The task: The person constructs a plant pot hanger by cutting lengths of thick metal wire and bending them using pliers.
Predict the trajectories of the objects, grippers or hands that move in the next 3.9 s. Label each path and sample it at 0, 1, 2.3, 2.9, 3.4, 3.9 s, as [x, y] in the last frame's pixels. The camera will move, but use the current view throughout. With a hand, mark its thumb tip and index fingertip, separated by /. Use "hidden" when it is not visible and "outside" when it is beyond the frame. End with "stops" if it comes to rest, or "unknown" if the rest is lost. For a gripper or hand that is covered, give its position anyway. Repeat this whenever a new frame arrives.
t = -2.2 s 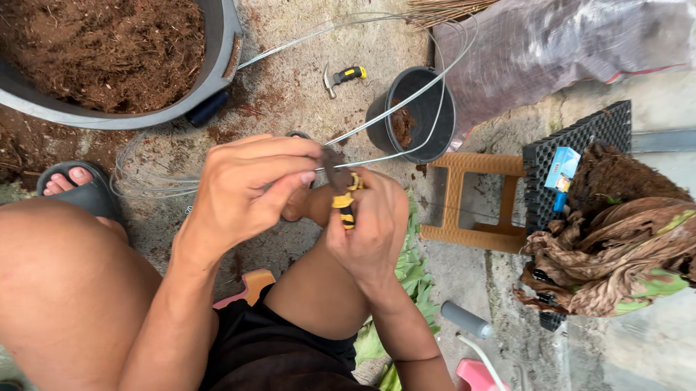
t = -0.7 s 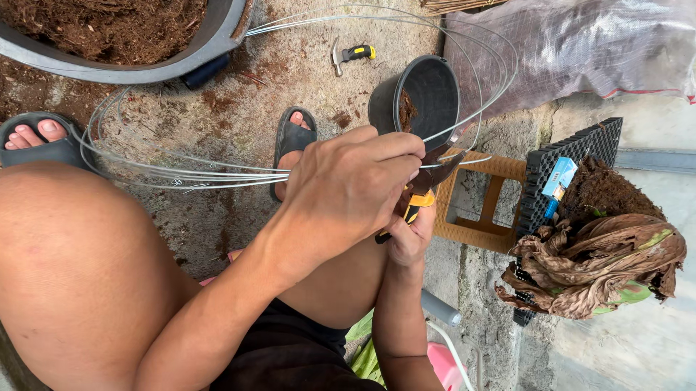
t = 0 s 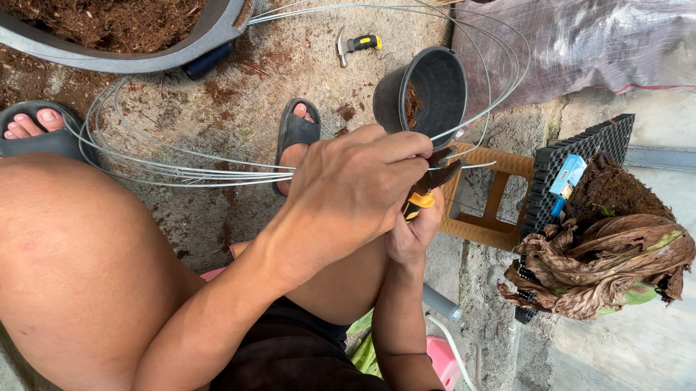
yellow and black pliers: [425, 189] [428, 189] [384, 182] [398, 188] [389, 200] [399, 184]
coil of metal wire: [291, 174] [295, 173] [344, 160] [353, 167] [347, 174] [350, 165]
left hand: [411, 183]/[417, 172] [407, 188]/[413, 179] [408, 223]/[387, 183] [416, 221]/[403, 169] [390, 231]/[403, 177] [388, 208]/[396, 162]
right hand: [392, 195]/[398, 177] [395, 200]/[403, 177] [362, 189]/[365, 177] [375, 191]/[384, 171] [378, 188]/[387, 175] [378, 180]/[380, 169]

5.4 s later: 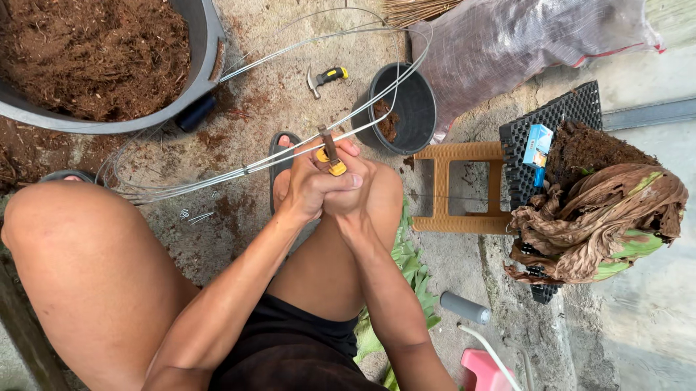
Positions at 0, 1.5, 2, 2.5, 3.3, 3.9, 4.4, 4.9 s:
yellow and black pliers: [332, 156] [330, 152] [328, 146] [340, 133] [334, 139] [330, 136] [329, 129] [332, 121]
coil of metal wire: [299, 149] [296, 143] [291, 137] [305, 117] [312, 114] [303, 110] [296, 103] [298, 101]
left hand: [355, 183]/[352, 153] [365, 178]/[363, 151] [360, 170]/[354, 145] [314, 149]/[291, 133] [307, 129]/[308, 118] [303, 132]/[303, 122] [295, 121]/[297, 110] [296, 120]/[296, 107]
right hand: [321, 156]/[321, 155] [330, 162]/[330, 151] [323, 159]/[327, 146] [323, 145]/[326, 141] [317, 139]/[320, 138] [315, 154]/[315, 151] [323, 141]/[326, 138] [329, 134]/[335, 128]

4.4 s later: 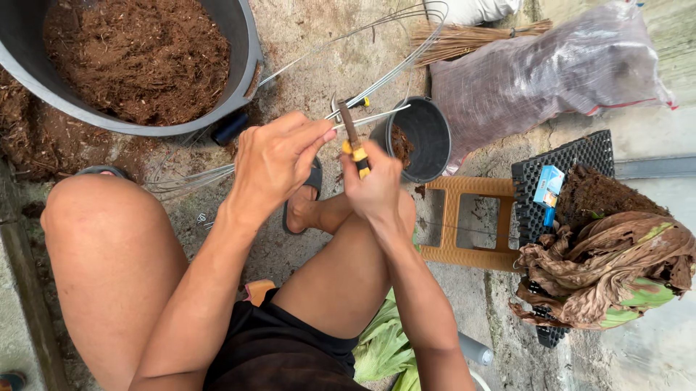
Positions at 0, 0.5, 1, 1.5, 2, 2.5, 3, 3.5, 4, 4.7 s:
yellow and black pliers: [356, 146] [359, 139] [363, 139] [359, 145] [350, 158] [355, 161] [357, 169] [360, 169] [364, 166] [366, 163]
coil of metal wire: [332, 119] [334, 118] [334, 117] [330, 121] [329, 129] [336, 132] [339, 133] [338, 133] [324, 139] [330, 140]
left hand: [330, 136]/[332, 126] [329, 135]/[331, 123] [332, 135]/[335, 127] [329, 140]/[330, 129] [333, 147]/[328, 138] [338, 148]/[335, 141] [341, 148]/[335, 144] [343, 150]/[338, 143] [340, 151]/[338, 147] [345, 170]/[330, 160]
right hand: [348, 156]/[351, 154] [355, 151]/[361, 146] [355, 157]/[357, 153] [354, 158]/[356, 152] [340, 168]/[347, 159] [344, 168]/[352, 143] [343, 185]/[343, 169] [341, 183]/[339, 177] [348, 169]/[349, 156] [346, 163]/[352, 161]

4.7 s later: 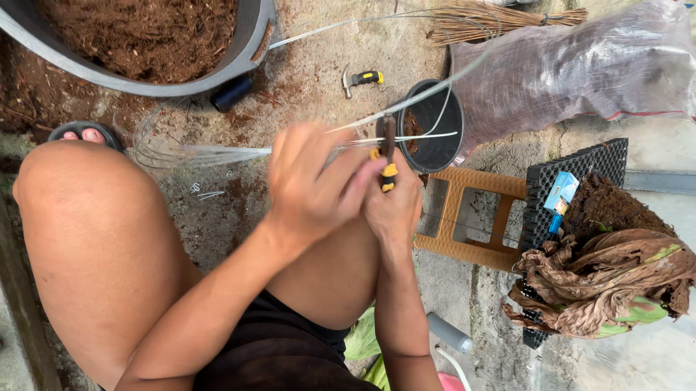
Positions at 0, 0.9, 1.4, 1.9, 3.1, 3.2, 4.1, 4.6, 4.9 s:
yellow and black pliers: [387, 160] [348, 159] [355, 155] [361, 154] [350, 155] [353, 158] [361, 160] [362, 154] [360, 154]
coil of metal wire: [353, 133] [331, 139] [335, 130] [339, 134] [324, 129] [322, 135] [330, 141] [334, 129] [334, 132]
left hand: [370, 170]/[355, 158] [376, 188]/[375, 169] [379, 185]/[389, 156] [384, 188]/[383, 164] [374, 181]/[361, 169] [374, 183]/[361, 171] [398, 192]/[398, 131] [385, 188]/[386, 164] [383, 185]/[386, 161]
right hand: [366, 158]/[372, 155] [351, 183]/[352, 158] [357, 180]/[351, 163] [355, 178]/[352, 158] [348, 170]/[355, 159] [350, 169]/[358, 156] [354, 167]/[364, 153] [357, 167]/[354, 162] [354, 164]/[353, 161]

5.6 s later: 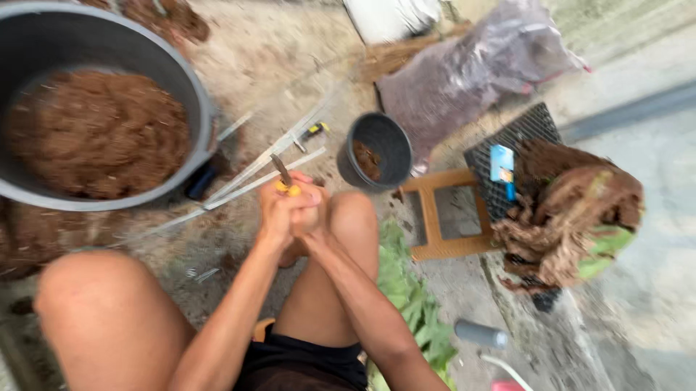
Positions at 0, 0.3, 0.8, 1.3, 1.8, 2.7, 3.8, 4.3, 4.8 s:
yellow and black pliers: [286, 182] [285, 176] [295, 172] [295, 153] [290, 147] [298, 153] [293, 158] [289, 172] [294, 172]
coil of metal wire: [263, 168] [255, 165] [265, 159] [260, 142] [255, 141] [258, 148] [257, 149] [257, 147] [263, 148]
left hand: [311, 196]/[307, 178] [311, 197]/[306, 177] [257, 187]/[235, 175] [262, 156]/[258, 151] [254, 153]/[252, 147] [253, 162]/[253, 156] [256, 163]/[254, 157] [259, 164]/[259, 154] [264, 167]/[265, 151]
right hand: [289, 193]/[286, 188] [290, 191]/[288, 185] [291, 182]/[290, 178] [301, 157]/[305, 146] [299, 153]/[302, 146] [302, 150]/[305, 142] [290, 167]/[300, 166] [281, 189]/[278, 185] [282, 185]/[279, 177]

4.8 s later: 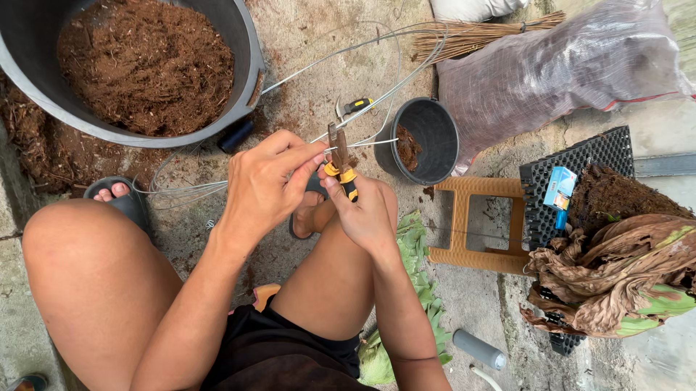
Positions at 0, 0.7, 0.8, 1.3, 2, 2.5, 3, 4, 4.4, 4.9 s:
yellow and black pliers: [341, 167] [346, 166] [346, 166] [344, 168] [340, 165] [339, 165] [336, 177] [338, 182] [351, 166] [337, 171]
coil of metal wire: [321, 141] [317, 142] [315, 142] [314, 142] [309, 134] [309, 143] [305, 159] [310, 164] [314, 145] [321, 143]
left hand: [317, 161]/[322, 145] [316, 162]/[324, 147] [315, 162]/[324, 147] [314, 161]/[316, 152] [311, 163]/[310, 149] [356, 193]/[346, 157] [367, 217]/[365, 162] [364, 210]/[359, 185] [329, 201]/[323, 186] [324, 163]/[323, 149]
right hand: [327, 179]/[324, 168] [329, 170]/[334, 156] [332, 170]/[336, 166] [330, 170]/[335, 167] [330, 170]/[334, 169] [328, 176]/[340, 160] [329, 181]/[332, 177] [331, 185]/[334, 176] [336, 178]/[340, 175] [328, 177]/[332, 168]

